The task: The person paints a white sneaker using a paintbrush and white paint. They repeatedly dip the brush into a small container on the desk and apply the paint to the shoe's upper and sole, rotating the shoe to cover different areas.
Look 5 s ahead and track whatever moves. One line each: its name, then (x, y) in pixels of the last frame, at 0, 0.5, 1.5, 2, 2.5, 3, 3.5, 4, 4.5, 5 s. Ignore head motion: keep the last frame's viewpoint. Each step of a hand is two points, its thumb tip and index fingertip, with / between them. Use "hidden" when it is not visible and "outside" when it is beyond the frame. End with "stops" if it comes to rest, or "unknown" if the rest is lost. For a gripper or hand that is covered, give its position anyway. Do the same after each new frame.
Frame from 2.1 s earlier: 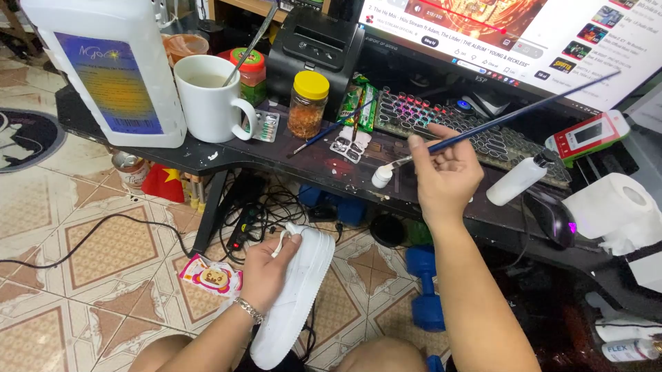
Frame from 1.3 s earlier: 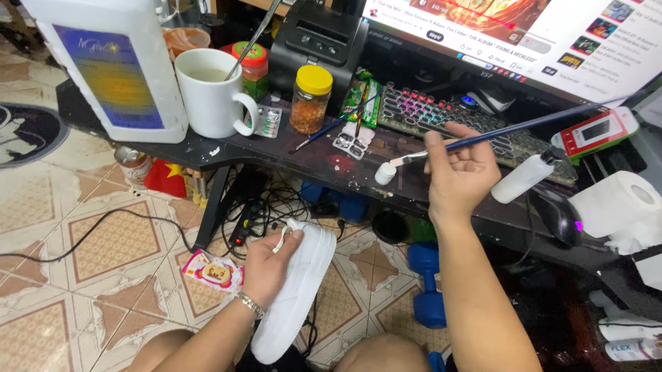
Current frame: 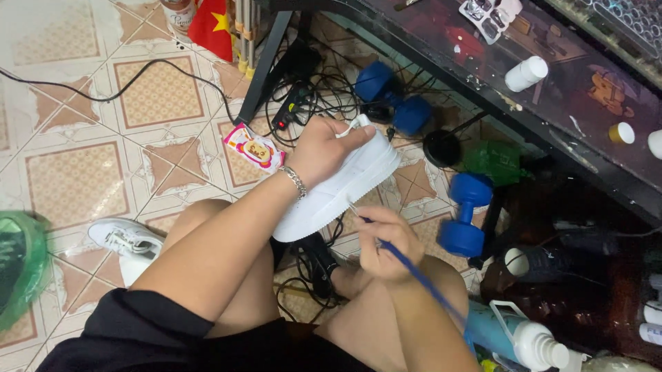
long blue paintbrush: (410, 267) (412, 261) (485, 251) (512, 241) (516, 236) (528, 252) (525, 256) (511, 273) (511, 269) (502, 267)
white sneaker: (339, 186) (339, 189) (344, 184) (344, 184) (349, 186) (353, 186) (358, 189) (348, 185) (340, 185) (340, 184)
left hand: (364, 129)/(359, 147) (364, 131)/(360, 149) (367, 128)/(362, 153) (372, 137)/(365, 159) (375, 143)/(364, 166) (369, 155)/(353, 173) (371, 158)/(350, 175) (366, 140)/(354, 162) (356, 131)/(351, 147) (355, 130)/(351, 145)
right hand: (352, 216)/(355, 228) (354, 223)/(357, 229) (399, 188)/(406, 204) (434, 184)/(443, 198) (435, 190)/(445, 202) (455, 196)/(460, 211) (444, 199)/(451, 217) (424, 197)/(436, 216) (435, 192)/(443, 211) (427, 191)/(438, 208)

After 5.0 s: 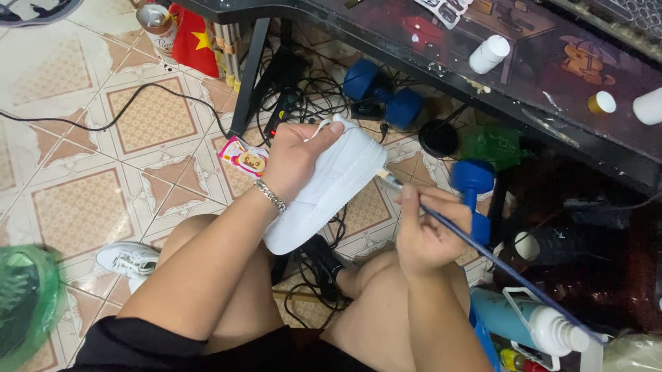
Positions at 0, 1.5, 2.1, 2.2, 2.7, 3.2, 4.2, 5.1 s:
long blue paintbrush: (488, 255) (465, 246) (467, 247) (462, 242) (489, 248) (513, 243) (489, 251) outside
white sneaker: (327, 187) (325, 178) (325, 178) (325, 178) (330, 184) (326, 178) (341, 168) (325, 172)
left hand: (334, 131)/(333, 146) (320, 118)/(326, 133) (318, 116)/(322, 133) (316, 117)/(322, 133) (352, 144)/(343, 156) (341, 150)/(340, 160) (350, 161)/(343, 159) (329, 136)/(330, 151)
right hand: (407, 185)/(419, 201) (370, 194)/(379, 208) (374, 194)/(382, 208) (363, 195)/(374, 207) (390, 191)/(405, 212) (438, 180)/(444, 195) (402, 186)/(412, 202) (577, 3)/outside

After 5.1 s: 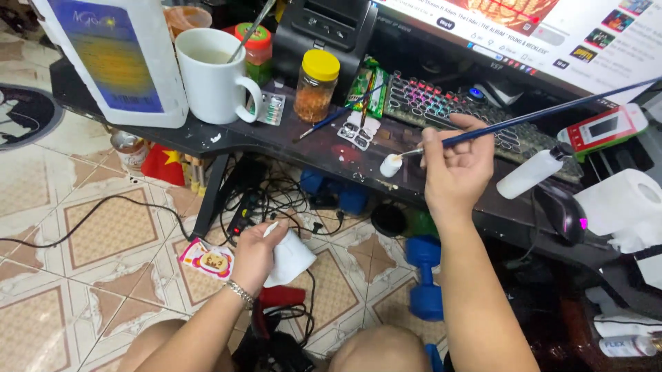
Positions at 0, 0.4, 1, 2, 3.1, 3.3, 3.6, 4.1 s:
long blue paintbrush: (528, 117) (515, 109) (531, 120) (412, 282) (410, 289) (416, 274) (408, 269) (424, 283)
left hand: (287, 226)/(288, 238) (294, 228)/(294, 243) stops
right hand: (428, 131)/(454, 118) (418, 133)/(440, 118) (415, 139)/(443, 130) (344, 258)/(357, 274) (333, 259)/(345, 279) (351, 251)/(362, 263) (353, 252)/(364, 264) (353, 256)/(365, 272)

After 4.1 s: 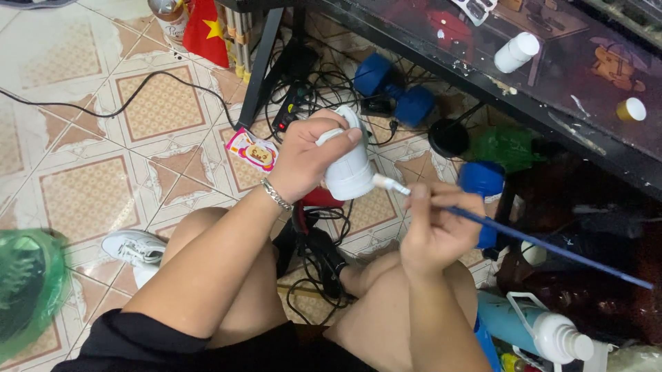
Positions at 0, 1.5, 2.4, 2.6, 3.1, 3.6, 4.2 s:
long blue paintbrush: (513, 232) (491, 241) (513, 219) (505, 208) (493, 220) (492, 245) (498, 224)
white sneaker: (348, 165) (341, 169) (334, 176) (341, 173) (360, 143) (361, 145) (365, 150)
left hand: (358, 136)/(344, 158) (347, 122)/(338, 151) (344, 129)/(334, 156) (348, 145)/(344, 154) (351, 146)/(351, 151) (355, 151)/(351, 157) (357, 156)/(349, 169)
right hand: (422, 183)/(433, 204) (400, 175)/(407, 195) (437, 170)/(450, 184) (443, 170)/(458, 181) (404, 177)/(418, 187) (398, 187)/(407, 200) (415, 175)/(422, 188)

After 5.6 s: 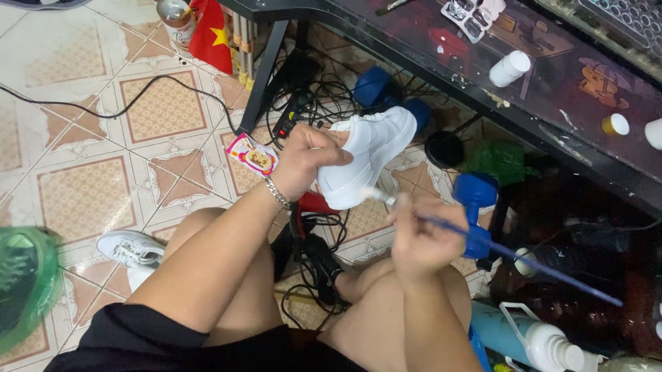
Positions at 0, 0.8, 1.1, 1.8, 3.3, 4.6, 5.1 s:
long blue paintbrush: (492, 246) (501, 237) (496, 235) (484, 247) (518, 227) (441, 176) (430, 173)
white sneaker: (365, 154) (369, 157) (372, 153) (364, 154) (369, 165) (143, 177) (176, 194)
left hand: (350, 157)/(343, 165) (345, 159)/(322, 174) (346, 159)/(320, 174) (354, 160)/(344, 169) (339, 172)/(308, 181) (182, 186)/(175, 191) (196, 255)/(178, 244)
right hand: (404, 194)/(413, 205) (416, 185)/(424, 199) (413, 193)/(422, 204) (392, 191)/(402, 205) (440, 172)/(448, 181) (411, 163)/(418, 167) unknown

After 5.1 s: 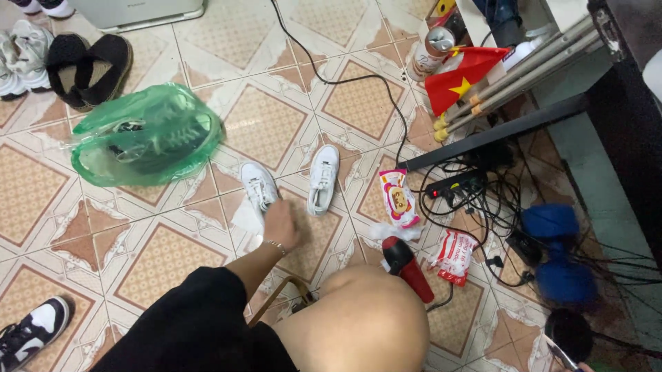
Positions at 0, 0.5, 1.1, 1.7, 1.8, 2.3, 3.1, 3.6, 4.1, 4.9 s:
white sneaker: (262, 190) (270, 188) (394, 300) outside outside outside outside outside (604, 362) outside
left hand: (294, 228)/(290, 209) (286, 201)/(278, 197) (360, 357)/(360, 309) (481, 358)/(482, 360) (507, 357)/(506, 366) (508, 340)/(498, 353) (577, 340)/(529, 347) (591, 345)/(537, 337) (562, 315)/(547, 320) (566, 315)/(554, 321)

